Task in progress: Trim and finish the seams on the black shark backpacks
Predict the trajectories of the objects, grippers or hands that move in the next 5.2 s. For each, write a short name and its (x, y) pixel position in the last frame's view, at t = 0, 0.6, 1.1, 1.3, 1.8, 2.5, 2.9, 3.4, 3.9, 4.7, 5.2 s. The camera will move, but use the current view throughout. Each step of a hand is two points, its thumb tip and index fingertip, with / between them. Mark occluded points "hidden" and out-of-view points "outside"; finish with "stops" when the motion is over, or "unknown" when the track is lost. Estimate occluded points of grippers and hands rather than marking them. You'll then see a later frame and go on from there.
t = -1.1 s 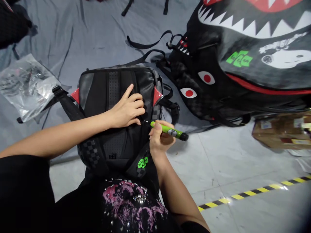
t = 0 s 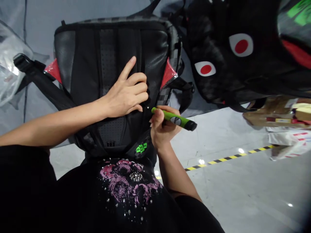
green pen-shaped lighter: (173, 118) (177, 111) (183, 136) hidden (152, 157) (157, 129) (145, 119) (139, 120) (137, 120) (135, 120) (138, 121)
black shark backpack: (114, 87) (118, 91) (114, 115) hidden (129, 166) (134, 142) (127, 138) (124, 133) stops
left hand: (146, 110)/(143, 101) (149, 109)/(144, 99) (138, 109)/(133, 97) (139, 146)/(121, 124) (121, 116)/(122, 80) (129, 110)/(152, 67) (127, 104)/(141, 56) (127, 101)/(139, 56) (130, 100)/(140, 58) (129, 99)/(139, 61) (124, 98)/(137, 61)
right hand: (157, 110)/(157, 108) (160, 104)/(157, 107) (167, 128)/(166, 119) unknown

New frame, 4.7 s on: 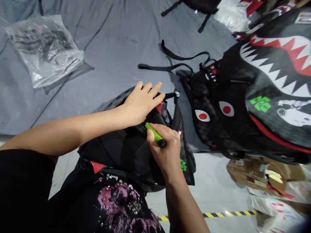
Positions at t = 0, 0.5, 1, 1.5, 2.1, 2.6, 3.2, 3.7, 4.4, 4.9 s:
green pen-shaped lighter: (155, 134) (157, 135) (150, 134) (151, 138) (142, 131) (139, 128) (141, 129) (143, 130) hidden hidden
black shark backpack: (136, 142) (138, 144) (144, 150) (150, 155) (147, 151) (144, 149) (144, 147) (144, 147) (94, 122) (99, 129)
clear plastic bag of small parts: (45, 50) (45, 50) (45, 50) (45, 50) (45, 50) (45, 50) (45, 50) (45, 50) (35, 52) (121, 73)
left hand: (150, 117)/(167, 95) (146, 115)/(166, 94) (135, 123)/(163, 91) (126, 113)/(156, 82) (124, 108)/(152, 82) (125, 108)/(152, 83) (126, 109)/(152, 82) (127, 109)/(151, 83) (86, 120)/(103, 90) (76, 115)/(96, 87)
right hand: (150, 131)/(147, 126) (151, 130)/(148, 126) (144, 131)/(141, 125) (145, 134)/(143, 128) (135, 127)/(133, 121) (133, 126)/(131, 120) (135, 126)/(132, 120) (135, 126)/(133, 119) (95, 68)/(90, 70) (147, 91)/(148, 90)

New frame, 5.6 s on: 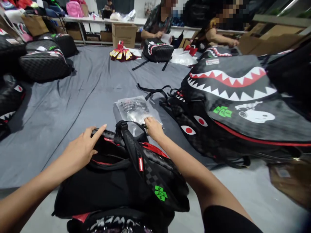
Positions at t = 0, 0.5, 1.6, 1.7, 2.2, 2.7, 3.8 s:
green pen-shaped lighter: hidden hidden (129, 151) (119, 153) (109, 157) (98, 151) (101, 150)
black shark backpack: (121, 178) (121, 176) (120, 180) (118, 185) (119, 180) (111, 176) (116, 183)
left hand: (91, 148)/(103, 126) (92, 148)/(104, 126) (95, 148)/(97, 123) (92, 150)/(86, 127) (92, 164)/(84, 140) (94, 166)/(85, 139) (91, 166)/(84, 141)

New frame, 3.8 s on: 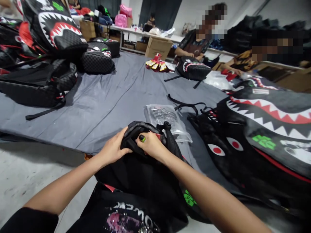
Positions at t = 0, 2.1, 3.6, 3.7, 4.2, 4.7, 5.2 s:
green pen-shaped lighter: (142, 138) (265, 132) hidden outside (217, 205) (230, 199) (219, 183)
black shark backpack: (143, 172) hidden (199, 91) stops
black shark backpack: (272, 129) (272, 129) hidden (180, 183) (165, 165) (168, 163) (167, 155)
left hand: (129, 149)/(127, 127) outside (141, 122)/(138, 118) (154, 137)/(150, 124) (162, 204)/(168, 193) (202, 170)/(192, 161) (195, 171)/(188, 162)
right hand: (136, 140)/(139, 143) (251, 123)/(245, 102) unknown

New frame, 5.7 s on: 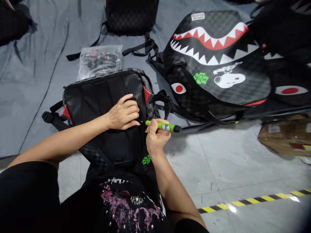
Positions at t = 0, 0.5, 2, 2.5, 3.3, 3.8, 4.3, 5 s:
green pen-shaped lighter: (163, 126) (162, 121) (152, 138) (141, 181) (131, 161) (145, 137) (141, 132) (143, 129)
black shark backpack: (109, 120) (110, 118) (109, 131) (106, 162) (118, 155) (123, 146) (119, 143) (120, 138)
left hand: (139, 125)/(136, 119) (139, 125)/(136, 119) (129, 117)/(123, 100) (113, 170)/(92, 152) (122, 123)/(128, 90) (123, 122)/(132, 90) (124, 116)/(127, 87) (130, 115)/(146, 88)
right hand: (153, 119)/(152, 122) (151, 116)/(151, 120) (146, 134)/(149, 124) (122, 175)/(114, 171) (124, 158)/(120, 153) (136, 138)/(133, 131) (134, 131)/(130, 128) (138, 130)/(133, 126)

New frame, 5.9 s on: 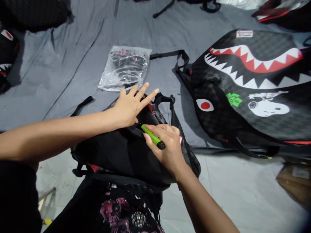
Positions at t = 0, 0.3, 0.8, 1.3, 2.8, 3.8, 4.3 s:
green pen-shaped lighter: (153, 136) (150, 134) (149, 135) (149, 136) (108, 159) (94, 147) (94, 145)
black shark backpack: (136, 144) (134, 144) (130, 143) (128, 142) (122, 166) (116, 157) (111, 156)
left hand: (141, 122)/(157, 90) (142, 119)/(156, 92) (140, 117)/(154, 92) (141, 117)/(154, 93) (94, 144)/(96, 101) (87, 131)/(96, 102) (88, 128)/(95, 101)
right hand: (145, 133)/(143, 127) (144, 132)/(142, 128) (143, 130)/(142, 127) (142, 129)/(141, 127) (100, 157)/(100, 152) (86, 146)/(87, 142) (86, 143)/(87, 139)

